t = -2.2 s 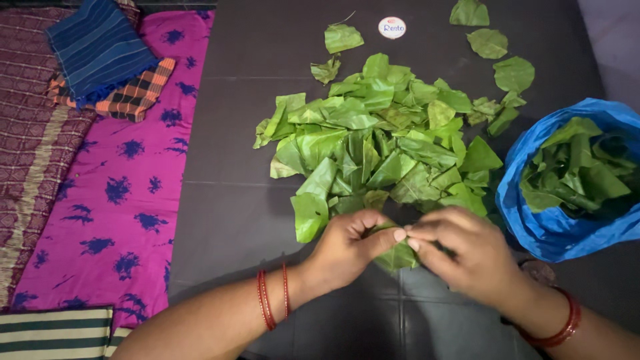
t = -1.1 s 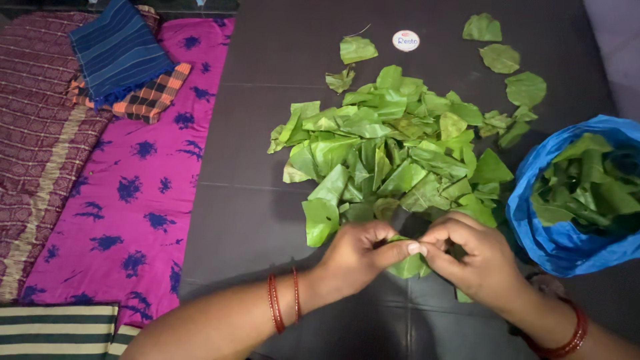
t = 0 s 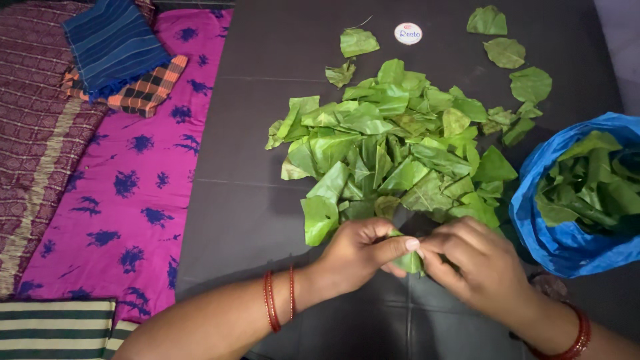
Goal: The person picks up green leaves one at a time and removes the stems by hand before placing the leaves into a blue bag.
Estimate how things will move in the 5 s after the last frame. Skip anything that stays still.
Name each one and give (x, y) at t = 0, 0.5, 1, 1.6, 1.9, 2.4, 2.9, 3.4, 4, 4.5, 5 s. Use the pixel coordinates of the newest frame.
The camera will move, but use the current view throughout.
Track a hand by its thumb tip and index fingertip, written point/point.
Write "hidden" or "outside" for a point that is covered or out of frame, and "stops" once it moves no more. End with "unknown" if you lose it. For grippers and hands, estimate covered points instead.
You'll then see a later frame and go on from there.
green leaf: (408, 258) (407, 255) (404, 254) (409, 252) (407, 241) (408, 242) (408, 233) (413, 238) hidden hidden hidden
left hand: (413, 243)/(406, 255) (411, 250)/(403, 255) (407, 246)/(407, 250) (409, 247)/(405, 254) (407, 245)/(407, 249) (411, 248)/(408, 258) (401, 236)/(408, 241) (404, 240)/(412, 241) (419, 260)/(426, 247) outside/(496, 345) unknown
right hand: (423, 258)/(427, 244) (424, 255)/(424, 244) (421, 260)/(420, 243) (421, 258)/(427, 247) (422, 254)/(420, 243) (422, 254)/(425, 239) (426, 245)/(416, 233) (425, 251)/(424, 232) (627, 190)/(627, 177) (611, 193)/(607, 182) (449, 235)/(454, 216)

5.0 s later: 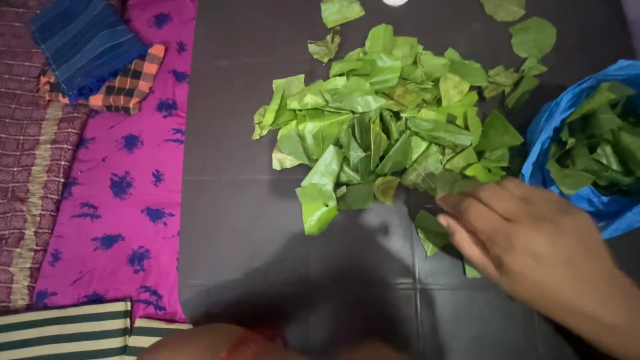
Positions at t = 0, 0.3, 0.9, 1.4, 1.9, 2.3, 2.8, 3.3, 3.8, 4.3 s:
bright green leaf: (321, 131) (313, 133) (395, 184) (411, 212) (411, 221) (409, 227) (406, 238) (403, 236) (406, 238) (402, 231)
right hand: (448, 225)/(453, 204) (427, 219)/(429, 205) (427, 224)/(429, 193) (426, 212)/(416, 204) (438, 211)/(424, 200) (429, 209)/(423, 187) (426, 212)/(415, 200) (422, 217)/(416, 202) (424, 221)/(421, 207) (427, 215)/(419, 210)

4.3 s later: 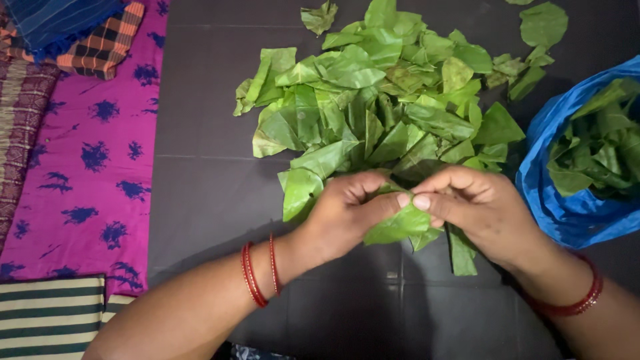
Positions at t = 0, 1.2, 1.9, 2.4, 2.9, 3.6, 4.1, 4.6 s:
bright green leaf: (397, 218) (390, 216) (396, 221) (388, 218) (398, 215) (391, 217) (393, 214) (389, 200)
left hand: (403, 200)/(402, 209) (400, 197)/(385, 215) (404, 200)/(371, 220) (394, 198)/(386, 210) (397, 198)/(391, 208) (394, 202)/(391, 210) (399, 201)/(391, 212) (386, 189)/(387, 197)
right hand: (425, 202)/(416, 196) (415, 209)/(418, 195) (418, 205)/(420, 197) (411, 211)/(411, 196) (413, 202)/(412, 194) (413, 217)/(407, 202) (412, 209)/(419, 198) (409, 215)/(404, 191)

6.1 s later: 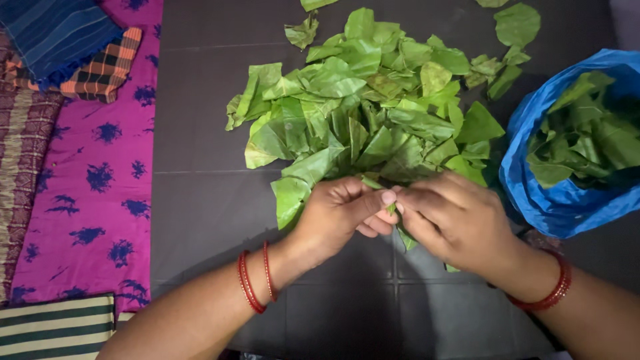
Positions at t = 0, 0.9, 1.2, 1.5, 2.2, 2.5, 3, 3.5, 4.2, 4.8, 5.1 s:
dull mottled green leaf: (404, 162) (404, 162) (404, 162) (404, 162) (404, 162) (402, 167) (387, 187) (397, 226) (397, 235) (396, 235) (392, 234)
left hand: (385, 194)/(388, 208) (381, 205)/(386, 222) (397, 221)/(407, 226) (405, 235)/(412, 223) (390, 211)/(394, 199) (398, 223)/(407, 213) (388, 202)/(401, 200) (390, 209)/(405, 193) (397, 221)/(398, 223) (397, 222)/(385, 234) (395, 219)/(384, 233)
right hand: (405, 212)/(403, 195) (412, 232)/(398, 211) (610, 178)/(638, 186) outside (419, 193)/(418, 161) (415, 177)/(419, 170) (398, 235)/(393, 218) (421, 209)/(426, 195) (414, 209)/(409, 196) (412, 219)/(413, 209) (411, 226)/(407, 214)

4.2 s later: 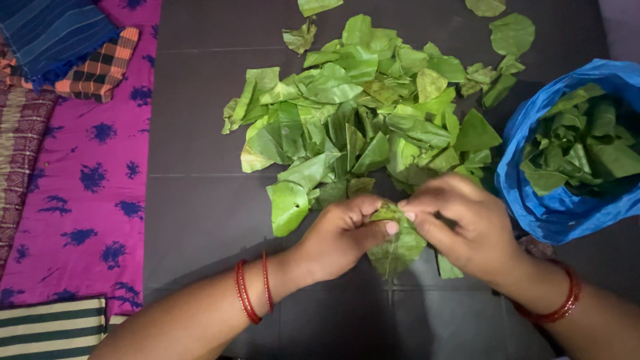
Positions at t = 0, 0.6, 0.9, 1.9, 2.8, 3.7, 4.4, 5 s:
dull mottled green leaf: (395, 242) (394, 241) (390, 241) (381, 241) (382, 238) (381, 234) (385, 234) (386, 231)
left hand: (396, 228)/(396, 231) (396, 230)/(384, 241) (394, 227)/(383, 241) (387, 222)/(385, 232) (389, 222)/(388, 231) (385, 214)/(383, 223) (389, 216)/(388, 227) (393, 218)/(387, 230)
right hand: (413, 217)/(409, 204) (411, 227)/(412, 217) (410, 234)/(406, 222) (403, 234)/(398, 222) (405, 232)/(400, 218) (403, 232)/(401, 215) (408, 236)/(408, 221) (406, 227)/(414, 219)

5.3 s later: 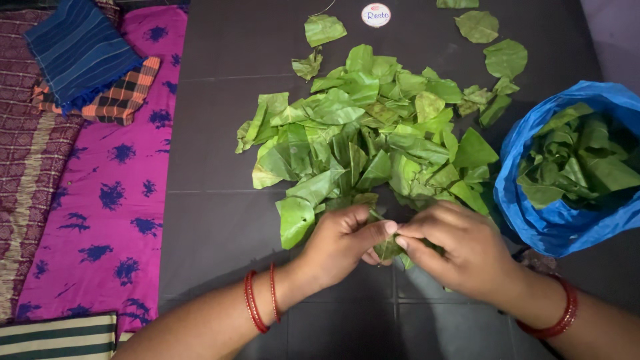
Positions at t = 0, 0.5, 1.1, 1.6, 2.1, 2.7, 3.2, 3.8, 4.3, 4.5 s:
dull mottled green leaf: (387, 243) (392, 235) (389, 231) (393, 230) (393, 226) (382, 223) hidden hidden hidden hidden
left hand: (389, 226)/(387, 238) (389, 223)/(390, 234) (382, 223)/(385, 230) (387, 224)/(390, 236) (386, 223)/(392, 230) (385, 228)/(391, 232) (393, 252)/(406, 227) (398, 247)/(403, 232) (354, 209)/(357, 194) (340, 201)/(348, 182)
right hand: (403, 245)/(403, 230) (405, 234)/(409, 226) (407, 237)/(401, 222) (412, 244)/(406, 225) (413, 234)/(402, 225) (406, 254)/(402, 231) (510, 187)/(523, 192) (615, 161)/(609, 156) (427, 212)/(421, 193) (385, 200)/(383, 164)

